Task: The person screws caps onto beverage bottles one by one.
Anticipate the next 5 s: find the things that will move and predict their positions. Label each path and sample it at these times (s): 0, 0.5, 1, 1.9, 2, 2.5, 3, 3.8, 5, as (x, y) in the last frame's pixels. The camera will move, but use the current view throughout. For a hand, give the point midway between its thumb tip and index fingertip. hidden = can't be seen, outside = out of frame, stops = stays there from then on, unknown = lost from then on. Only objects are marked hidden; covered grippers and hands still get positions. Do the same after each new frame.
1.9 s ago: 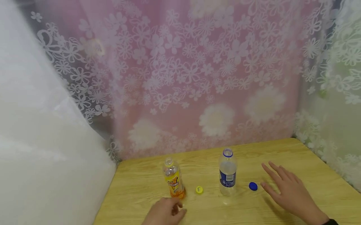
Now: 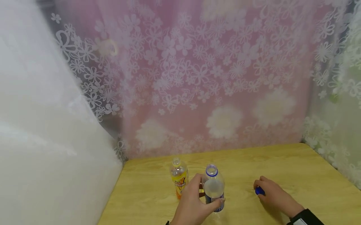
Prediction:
clear bottle with blue label: (214, 191) (215, 192) (217, 193) (219, 194) (219, 193) (220, 196) (221, 195) (222, 195) (224, 196)
blue bottle cap: (259, 191) (234, 167) (222, 162) (220, 170) (220, 169) (221, 171) (221, 171) (224, 170) (227, 172)
left hand: (220, 188) (220, 190) (222, 190) (225, 191) (225, 191) (226, 192) (227, 191) (228, 190) (230, 192)
right hand: (256, 192) (234, 169) (221, 163) (218, 169) (217, 168) (219, 172) (223, 168) (226, 170) (226, 175)

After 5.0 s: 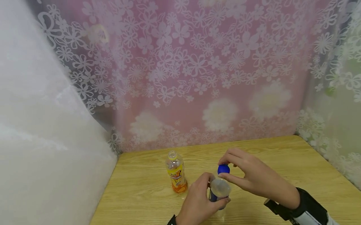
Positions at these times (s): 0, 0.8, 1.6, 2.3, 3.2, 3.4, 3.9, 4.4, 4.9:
clear bottle with blue label: (220, 193) (221, 193) (223, 196) (221, 193) (132, 145) (135, 145) (135, 148) stops
blue bottle cap: (224, 169) (225, 170) (225, 172) (222, 168) (120, 125) (128, 128) (128, 132) stops
left hand: (226, 189) (227, 189) (228, 191) (227, 188) (136, 141) (138, 142) (138, 146) (146, 146) (180, 164)
right hand: (222, 172) (224, 172) (225, 172) (220, 169) (241, 167) (242, 169) (244, 171) (240, 172) (239, 175)

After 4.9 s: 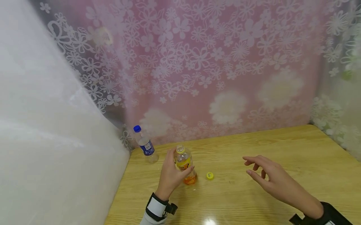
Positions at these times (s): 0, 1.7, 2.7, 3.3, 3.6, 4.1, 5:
bottle with yellow-orange label: (186, 166) (220, 186) (221, 189) (222, 189) (223, 188) (223, 189) (224, 191)
yellow bottle cap: (210, 176) hidden (221, 166) (221, 167) (220, 165) (220, 166) (223, 165)
left hand: (188, 156) (226, 175) (229, 178) (229, 178) (230, 178) (230, 179) (233, 179)

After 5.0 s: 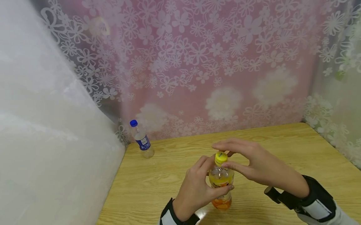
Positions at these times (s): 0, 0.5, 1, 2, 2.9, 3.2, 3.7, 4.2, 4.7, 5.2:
bottle with yellow-orange label: (222, 183) (222, 186) (223, 188) (224, 188) (224, 187) (225, 187) (224, 186) (226, 188) stops
yellow bottle cap: (221, 157) (221, 162) (223, 160) (224, 159) (226, 160) (225, 160) (224, 160) (226, 161) (228, 162) (229, 164)
left hand: (230, 171) (230, 177) (231, 178) (233, 176) (234, 176) (234, 175) (233, 174) (235, 177) stops
right hand: (221, 158) (222, 161) (222, 162) (223, 160) (225, 158) (227, 161) (225, 159) (226, 164) (226, 165) (230, 164)

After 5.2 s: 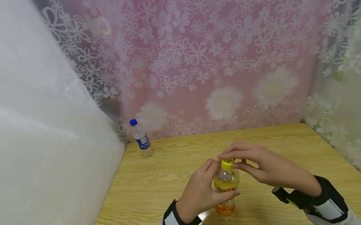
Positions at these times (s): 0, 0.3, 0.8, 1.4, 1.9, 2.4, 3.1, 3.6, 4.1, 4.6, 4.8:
bottle with yellow-orange label: (226, 189) (227, 186) (226, 183) (225, 186) (223, 183) (226, 186) (223, 180) (226, 182) (226, 179) stops
yellow bottle cap: (228, 163) (227, 164) (226, 162) (226, 162) (226, 159) (226, 162) (224, 158) (227, 159) (225, 155) stops
left hand: (236, 177) (236, 176) (234, 173) (233, 177) (233, 169) (234, 178) (230, 166) (235, 173) (234, 166) stops
right hand: (229, 163) (229, 165) (226, 164) (223, 163) (223, 161) (226, 162) (223, 159) (223, 161) (224, 155) (229, 161) (228, 159)

